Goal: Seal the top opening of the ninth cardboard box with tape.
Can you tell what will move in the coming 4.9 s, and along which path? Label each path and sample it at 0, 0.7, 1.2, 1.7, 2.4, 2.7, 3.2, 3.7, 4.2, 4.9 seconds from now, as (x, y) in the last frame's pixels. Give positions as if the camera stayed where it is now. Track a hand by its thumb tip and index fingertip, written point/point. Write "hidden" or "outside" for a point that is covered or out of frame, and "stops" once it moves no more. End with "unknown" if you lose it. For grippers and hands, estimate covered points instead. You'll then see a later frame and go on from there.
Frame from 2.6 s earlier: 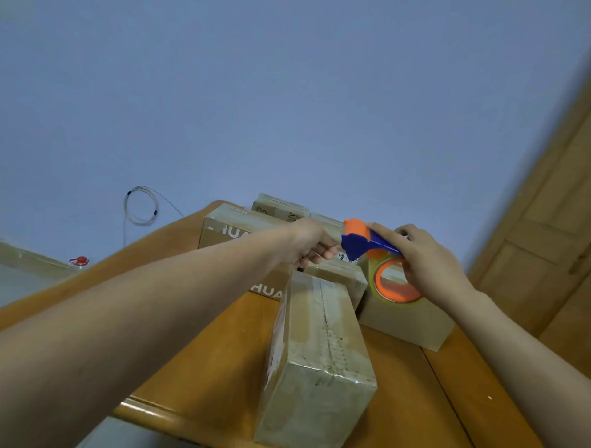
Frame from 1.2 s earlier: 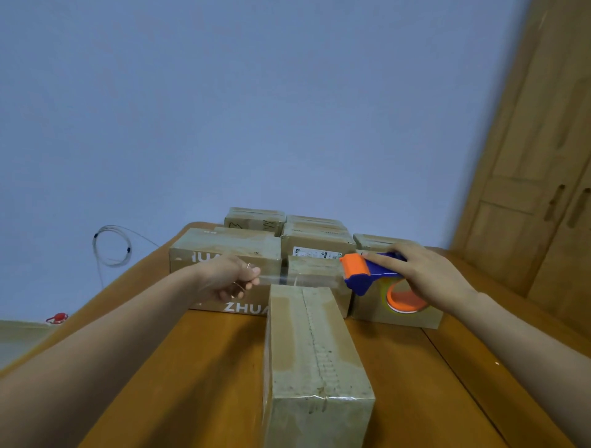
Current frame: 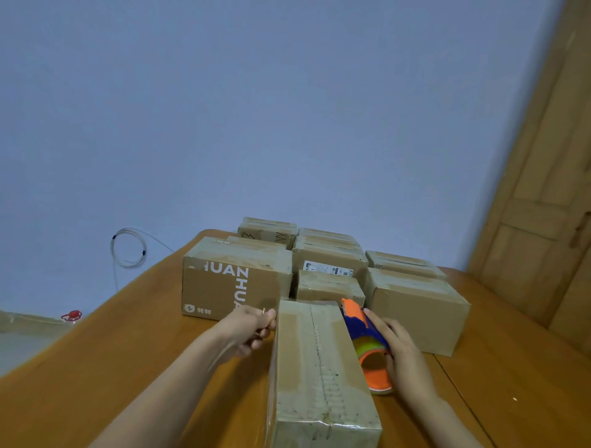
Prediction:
taped plain cardboard box: (321, 381) (321, 381) (310, 382) (254, 365) (245, 365) (239, 363) (236, 357) (238, 350) stops
blue and orange tape dispenser with tape roll: (368, 347) (366, 347) (364, 349) (341, 367) (347, 377) (352, 386) (343, 395) (334, 407) (338, 441) (340, 415)
left hand: (274, 311)/(272, 331) (259, 297)/(268, 315) (290, 305)/(274, 291) (268, 296)/(276, 278) (313, 311)/(295, 282) (309, 313)/(295, 280) (310, 316)/(296, 275) (317, 320)/(291, 272) (313, 317)/(292, 273) (322, 328)/(303, 262)
right hand: (393, 355)/(369, 307) (389, 353)/(371, 307) (389, 361)/(371, 308) (354, 405)/(351, 331) (349, 391)/(359, 330) (345, 417)/(359, 341) outside/(347, 359) (337, 410)/(344, 343) (350, 430)/(340, 359) (357, 397)/(325, 339)

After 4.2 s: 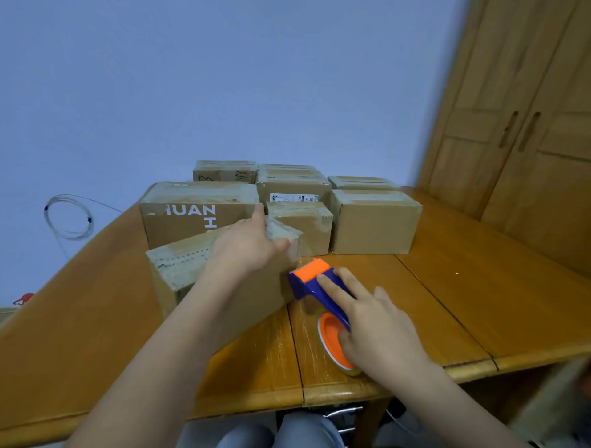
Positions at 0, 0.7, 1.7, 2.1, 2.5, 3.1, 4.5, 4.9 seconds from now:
taped plain cardboard box: (224, 282) (224, 282) (220, 281) (222, 281) (222, 283) (216, 282) (206, 280) (205, 279)
blue and orange tape dispenser with tape roll: (330, 311) (327, 295) (341, 273) (382, 276) (375, 285) (372, 273) stops
left hand: (288, 235)/(261, 200) (298, 244)/(270, 186) (287, 241)/(270, 197) (296, 239)/(270, 188) (299, 244)/(277, 185) (277, 217)/(273, 228) (278, 229)/(272, 220) (278, 229)/(273, 219)
right hand: (335, 313)/(320, 261) (337, 289)/(303, 250) (315, 242)/(321, 242) (357, 253)/(344, 259) (372, 282)/(359, 269) (321, 222)/(313, 209) (295, 251)/(276, 237) (301, 246)/(280, 242)

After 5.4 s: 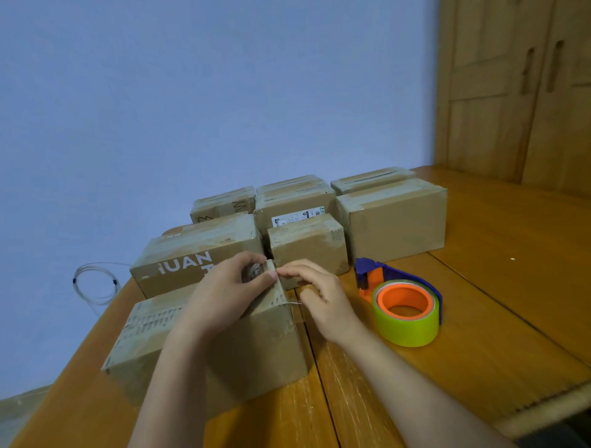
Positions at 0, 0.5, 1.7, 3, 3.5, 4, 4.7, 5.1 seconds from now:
right hand: (299, 287)/(275, 271) (304, 281)/(283, 284) (275, 261)/(271, 263) (292, 269)/(271, 257) (289, 299)/(287, 304) (285, 299)/(288, 307) (285, 299)/(282, 300) (285, 292)/(277, 289)

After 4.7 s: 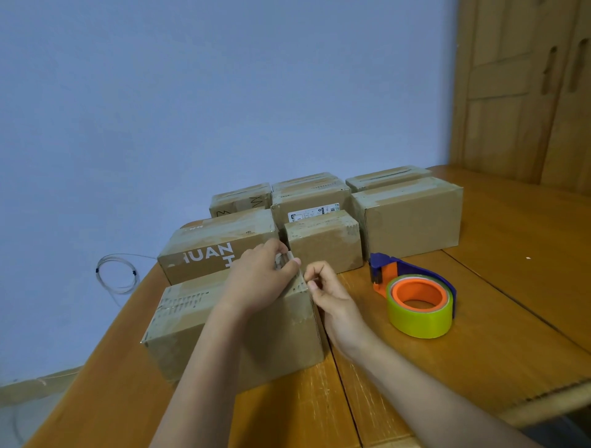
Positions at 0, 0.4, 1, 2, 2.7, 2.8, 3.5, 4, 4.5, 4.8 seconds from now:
taped plain cardboard box: (235, 323) (236, 323) (239, 326) (234, 328) (234, 328) (234, 328) (232, 334) (231, 335) (221, 345) (228, 345)
left hand: (298, 255)/(288, 248) (298, 253)/(289, 248) (283, 251)/(290, 239) (278, 259)/(289, 240) (277, 264)/(286, 245) (273, 256)/(283, 232) (208, 267)/(204, 280) (212, 271)/(207, 287) (240, 303)/(238, 269) (228, 352)/(231, 271)
right hand: (305, 287)/(302, 288) (306, 279)/(297, 278) (321, 279)/(310, 257) (266, 234)/(265, 235) (269, 237)/(269, 239) (267, 239)/(266, 242) (268, 272)/(273, 278) (263, 279)/(259, 273) (247, 285)/(245, 254) (254, 332)/(247, 265)

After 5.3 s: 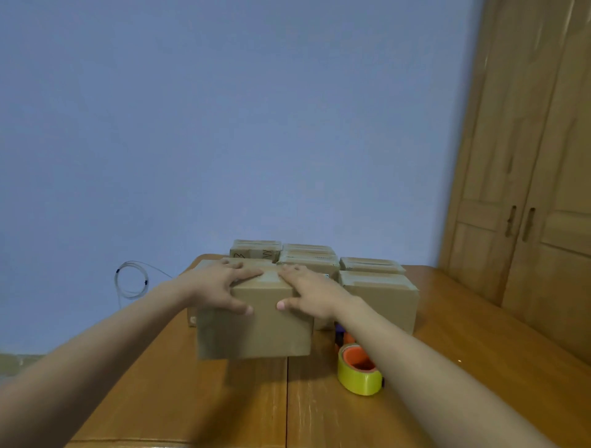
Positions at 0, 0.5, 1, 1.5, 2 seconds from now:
taped plain cardboard box: (254, 312) (324, 223) (363, 198) (365, 214) (365, 244)
left hand: (256, 313)/(262, 270) (320, 224)/(321, 193) (362, 197)/(363, 176) (364, 215)/(362, 200) (362, 246)/(359, 242)
right hand: (276, 300)/(277, 265) (337, 222)/(337, 193) (377, 196)/(377, 175) (379, 212)/(377, 195) (377, 249)/(374, 235)

